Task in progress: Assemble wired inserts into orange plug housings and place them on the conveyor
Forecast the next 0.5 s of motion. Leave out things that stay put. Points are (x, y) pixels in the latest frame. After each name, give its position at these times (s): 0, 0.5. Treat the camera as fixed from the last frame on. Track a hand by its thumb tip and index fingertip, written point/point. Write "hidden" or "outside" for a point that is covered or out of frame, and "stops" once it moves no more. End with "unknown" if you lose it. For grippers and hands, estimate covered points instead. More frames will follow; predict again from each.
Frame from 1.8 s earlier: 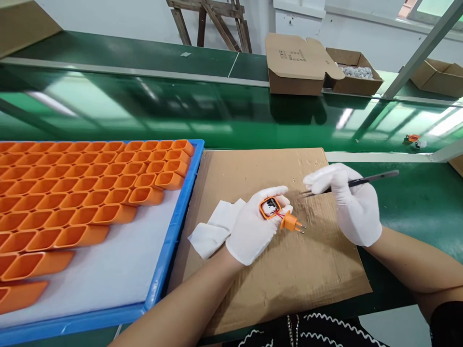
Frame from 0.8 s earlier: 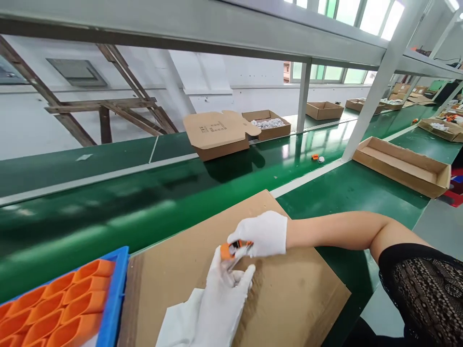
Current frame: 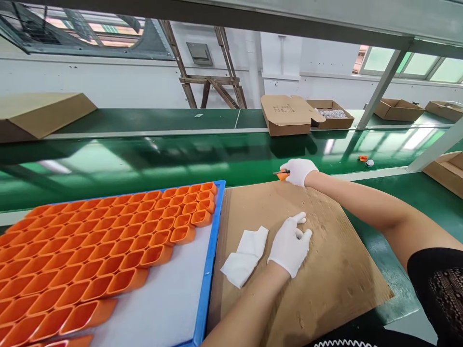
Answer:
orange plug housing with wired insert: (282, 175) (271, 169)
black tweezers: (282, 172) (265, 166)
right hand: (289, 180)/(285, 178) (276, 171)/(272, 165)

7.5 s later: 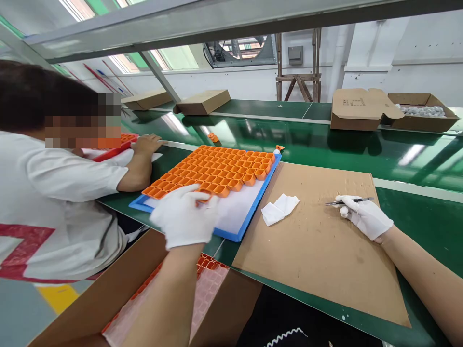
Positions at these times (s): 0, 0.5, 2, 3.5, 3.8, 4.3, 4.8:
black tweezers: (347, 201) (366, 199) (360, 202) (363, 199) (360, 200) stops
orange plug housing: (202, 200) (326, 197) (317, 199) (319, 205) stops
left hand: (233, 195)/(227, 202) (331, 204)/(324, 189) (328, 201)/(317, 191) (325, 208)/(322, 198) stops
right hand: (344, 196)/(338, 199) (358, 190)/(350, 189) (352, 190)/(341, 203) (355, 187)/(347, 204) (349, 189)/(345, 205) (350, 189)/(345, 206) (347, 190)/(343, 205)

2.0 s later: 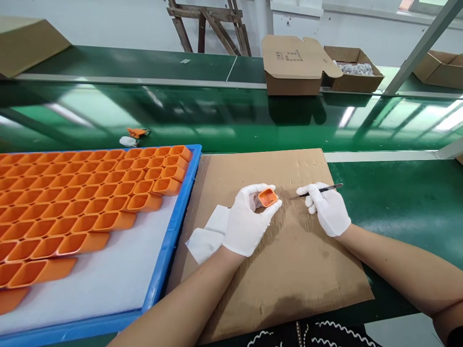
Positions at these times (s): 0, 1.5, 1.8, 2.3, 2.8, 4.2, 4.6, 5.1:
left hand: (281, 201)/(265, 189) (279, 207)/(274, 194) stops

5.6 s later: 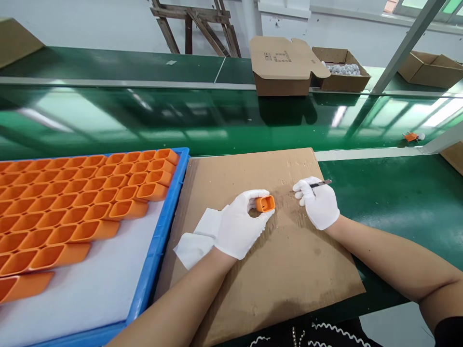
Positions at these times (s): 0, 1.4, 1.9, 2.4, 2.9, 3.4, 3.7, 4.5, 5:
black tweezers: (312, 186) (367, 137) (374, 135) (359, 145) (330, 196) (306, 213) (329, 188) (318, 199) (324, 190)
orange plug housing: (265, 203) hidden (263, 192) (283, 221) (276, 218) (277, 209) (278, 219) (283, 228) (275, 213)
wired circuit insert with orange pronged cap: (413, 137) (413, 137) (378, 139) (347, 160) (322, 221) (315, 209) (324, 215) (301, 206) (308, 210)
right hand: (299, 180)/(294, 191) (360, 139)/(359, 142) (370, 142)/(375, 144) (324, 150)/(326, 151) (303, 201)/(302, 205) (292, 214)/(287, 192) (299, 193)/(293, 184) (288, 216)/(287, 194) (298, 192)/(296, 192)

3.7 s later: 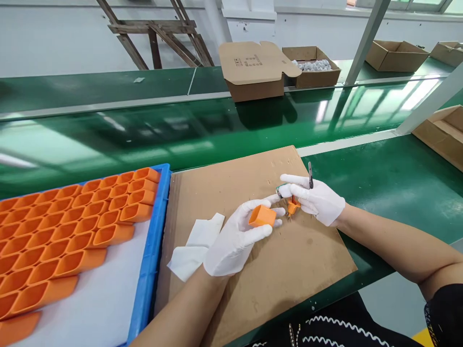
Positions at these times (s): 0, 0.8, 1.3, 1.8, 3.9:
black tweezers: (310, 179) (302, 192) (304, 183) (302, 190) (309, 190)
orange plug housing: (263, 217) (270, 225) (263, 212) (258, 208) hidden
wired circuit insert with orange pronged cap: (289, 202) (273, 198) (273, 200) (280, 209) (281, 203)
left hand: (272, 225)/(269, 208) (282, 237)/(277, 215) (272, 217)/(264, 200) (269, 215)/(253, 197) unknown
right hand: (282, 189)/(277, 182) (274, 212)/(272, 192) (279, 188)/(280, 189) (278, 210)/(281, 200) (282, 202)/(282, 192)

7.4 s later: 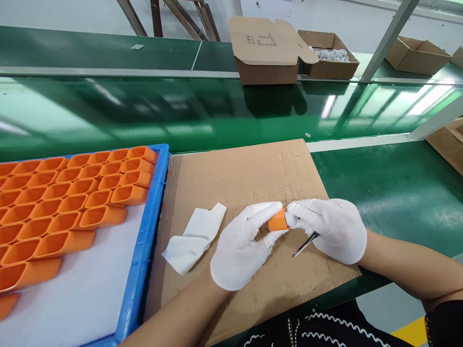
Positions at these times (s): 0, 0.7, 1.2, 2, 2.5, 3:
black tweezers: (307, 243) (325, 196) (317, 212) (302, 213) (306, 149) (238, 119)
orange plug housing: (278, 221) (274, 216) (284, 231) (281, 229) (283, 161) (239, 123)
wired circuit insert with orange pronged cap: (291, 219) (291, 218) (301, 240) (288, 248) (298, 158) hidden
left hand: (282, 224)/(289, 206) (282, 218)/(280, 202) (289, 231)/(296, 217) (296, 233)/(288, 208) (287, 215)/(269, 187) (293, 219)/(296, 207)
right hand: (306, 212)/(289, 215) (294, 203)/(287, 198) (279, 240)/(282, 234) (280, 226)/(290, 231) (280, 166)/(284, 164) (238, 130)/(239, 124)

